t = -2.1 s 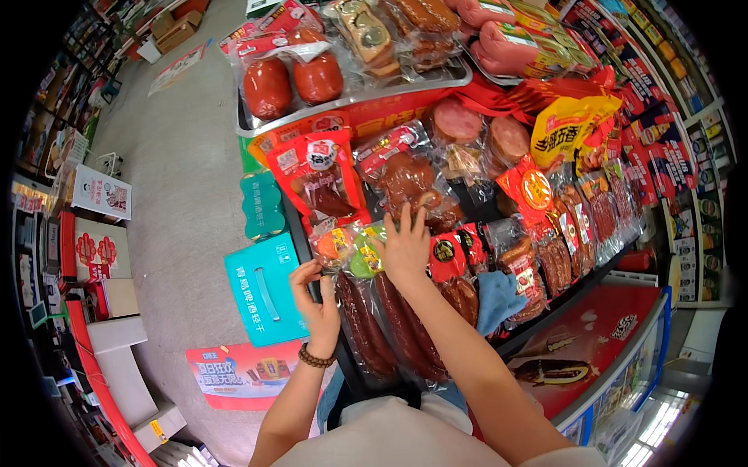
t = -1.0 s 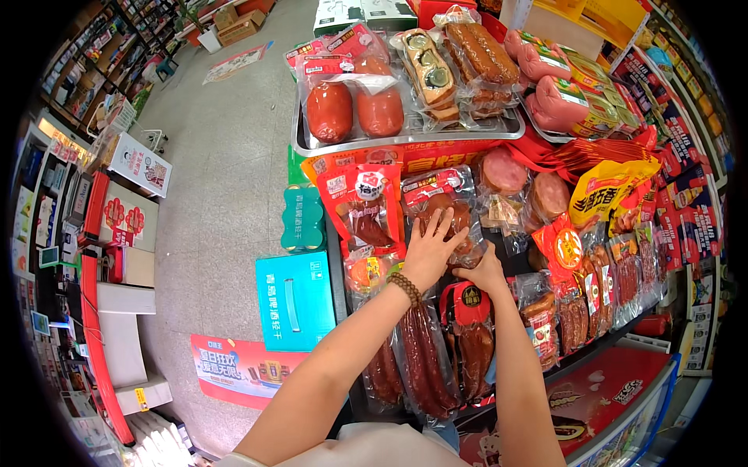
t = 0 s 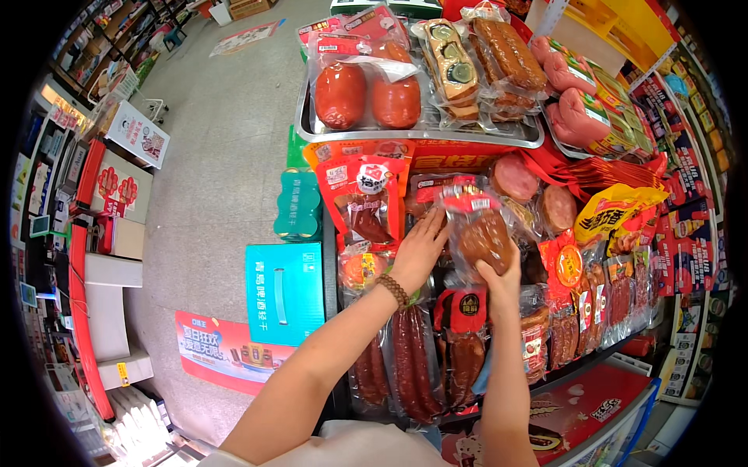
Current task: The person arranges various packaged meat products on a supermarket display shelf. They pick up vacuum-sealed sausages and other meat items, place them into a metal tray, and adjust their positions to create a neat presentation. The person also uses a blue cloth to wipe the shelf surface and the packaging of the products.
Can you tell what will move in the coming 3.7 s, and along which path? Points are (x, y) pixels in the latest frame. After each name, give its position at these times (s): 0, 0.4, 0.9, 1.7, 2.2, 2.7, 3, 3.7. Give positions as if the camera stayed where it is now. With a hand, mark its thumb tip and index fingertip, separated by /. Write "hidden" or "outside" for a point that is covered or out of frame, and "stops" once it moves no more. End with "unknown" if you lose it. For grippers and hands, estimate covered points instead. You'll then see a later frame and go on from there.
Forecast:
vacuum-packed brown braised meat: (480, 235) (457, 228) (454, 232) (465, 249) stops
long sausage pack with orange label: (369, 365) (369, 365) (369, 365) (356, 354) (347, 354) (353, 350) (352, 350) (359, 346)
left hand: (434, 245)/(446, 222) (417, 254)/(420, 225) (410, 270)/(414, 241) (365, 321)/(357, 299) (379, 322)/(371, 291) (387, 346)/(388, 323) (385, 357)/(388, 346) (394, 364)/(390, 352)
right hand: (476, 263)/(504, 236) (440, 252)/(483, 227) (455, 258)/(485, 229) (431, 319)/(444, 299) (392, 345)/(414, 307) (397, 359)/(402, 326) (396, 355)/(399, 324) (409, 375)/(428, 350)

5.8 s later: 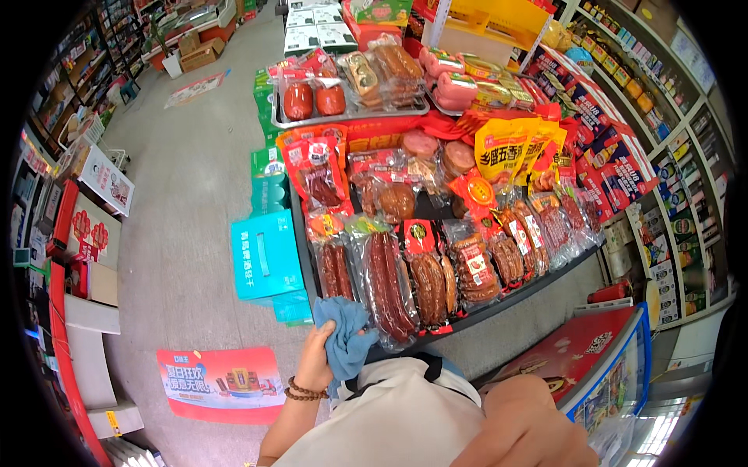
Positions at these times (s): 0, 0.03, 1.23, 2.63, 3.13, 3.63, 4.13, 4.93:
blue cloth: (345, 334) (342, 333) (367, 312) (361, 337) (362, 330) (404, 286) (440, 278) (446, 283)
red pouch with round orange label: (475, 191) (475, 191) (475, 191) (427, 188) (438, 187) (444, 187) stops
left hand: (330, 323)/(341, 311) (329, 322)/(340, 310) (378, 286)/(385, 277) (370, 313)/(367, 300) (374, 307)/(373, 295) (429, 267)/(420, 258) (445, 289)/(430, 270) (427, 291)/(415, 278)

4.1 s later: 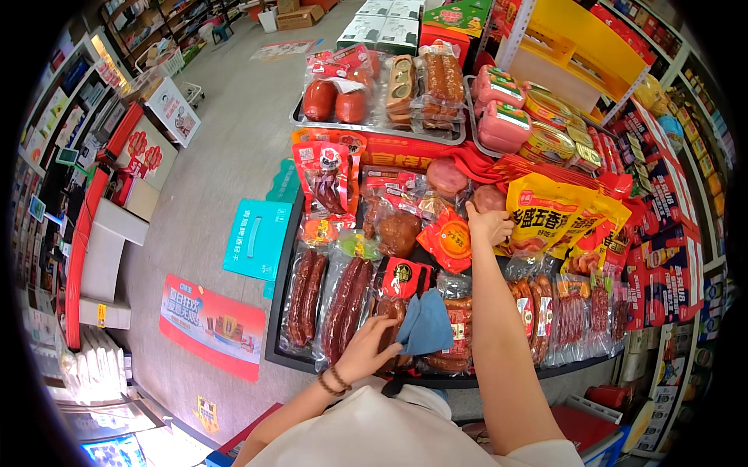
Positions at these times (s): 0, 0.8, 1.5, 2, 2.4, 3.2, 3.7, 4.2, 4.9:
round ham pack with gold label: (489, 201) (483, 205) (390, 288) (365, 342) (371, 351) (398, 331) (392, 328) (394, 323) (374, 310)
left hand: (399, 347)/(394, 321) (376, 342)/(374, 322) (380, 296)/(391, 259) (376, 352)/(383, 298) (376, 339)/(385, 305) (362, 297)/(375, 285) (342, 279)/(366, 272) (348, 257)/(377, 249) (361, 316)/(360, 290)
right hand: (469, 204)/(504, 216) (485, 196)/(487, 203) (408, 325)/(423, 266) (438, 305)/(447, 265) (441, 284)/(424, 269) (428, 306)/(417, 284) (386, 339)/(414, 297) (419, 320)/(428, 294) (393, 314)/(389, 297)

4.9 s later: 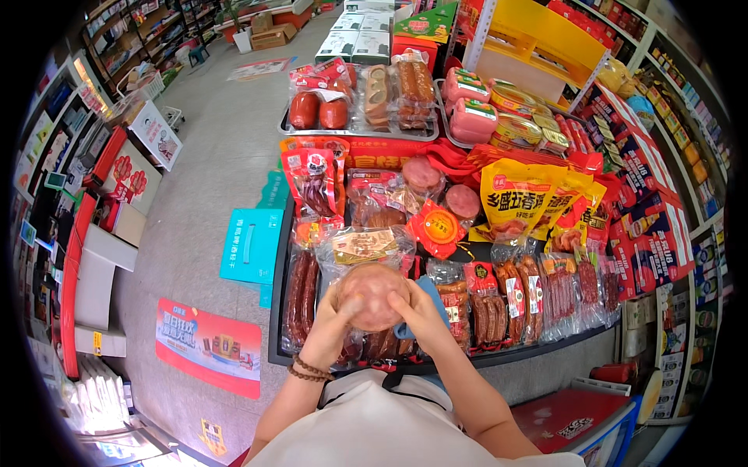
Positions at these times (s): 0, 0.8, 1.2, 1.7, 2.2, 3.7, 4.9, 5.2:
round ham pack with gold label: (372, 285) (335, 296) (341, 291) (341, 289) (345, 294) (397, 233) (414, 245) (445, 227)
left hand: (359, 296)/(356, 276) (333, 299)/(328, 289) (338, 293)/(336, 286) (339, 291)/(338, 285) (342, 299)/(339, 289) (384, 229)/(380, 226) (405, 235)/(402, 232) (429, 219)/(424, 215)
right hand: (389, 293)/(384, 281) (413, 195)/(405, 169) (421, 192)/(439, 162) (429, 202)/(441, 168) (434, 189)/(430, 163) (457, 198)/(473, 199) (458, 235)/(454, 230) (459, 225)/(455, 222)

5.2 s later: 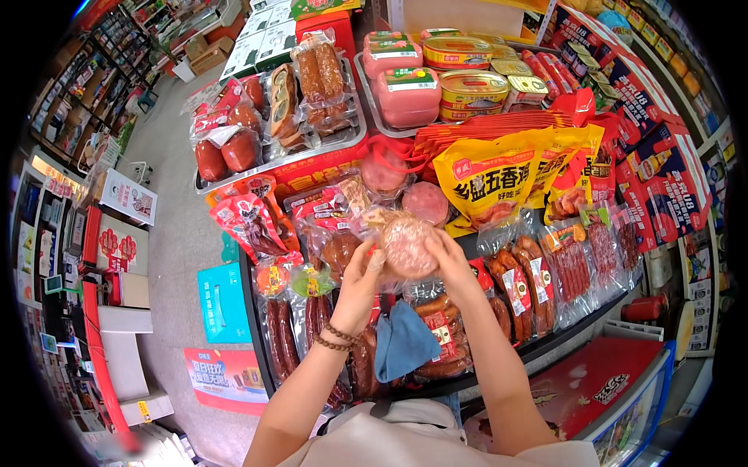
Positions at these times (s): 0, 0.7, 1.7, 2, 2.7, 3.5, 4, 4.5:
round ham pack with gold label: (408, 246) (423, 201) (430, 200) (427, 203) (423, 194) (422, 187) (423, 192) (384, 157)
left hand: (380, 252)/(379, 238) (335, 281)/(342, 273) (347, 291)/(355, 283) (343, 291)/(353, 284) (356, 289)/(364, 282) (412, 166)/(409, 167) (416, 187)/(416, 182) (357, 133)/(352, 122)
right hand: (426, 238)/(424, 228) (432, 197)/(452, 178) (413, 216)/(454, 181) (422, 223)/(450, 179) (410, 212)/(445, 172) (402, 214)/(450, 176) (414, 215)/(445, 176) (394, 175)/(415, 152)

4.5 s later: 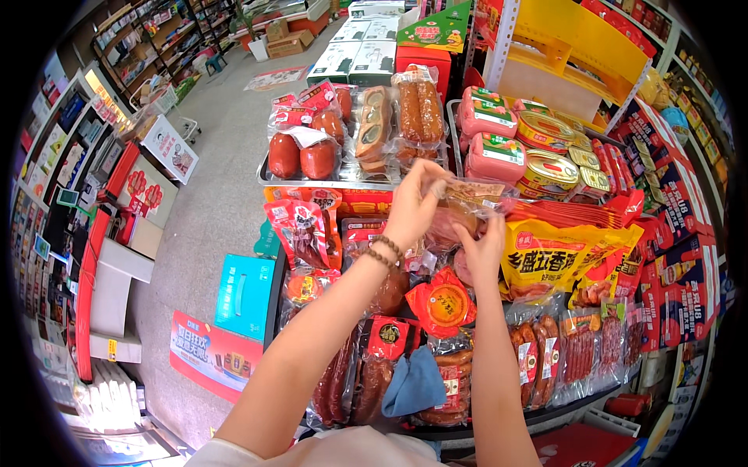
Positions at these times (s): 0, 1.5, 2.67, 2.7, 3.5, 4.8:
red pouch with round orange label: (443, 304) (443, 304) (420, 292) (418, 290) (428, 295) (428, 295)
left hand: (441, 183)/(440, 172) (430, 223)/(424, 210) (309, 374)/(308, 365) (306, 376)/(305, 368) (296, 379)/(311, 370) (308, 371)/(322, 363)
right hand: (456, 230)/(480, 214) (463, 234)/(480, 223) (423, 307)/(439, 266) (421, 306)/(434, 264) (481, 279)/(488, 276) (480, 258)/(492, 255)

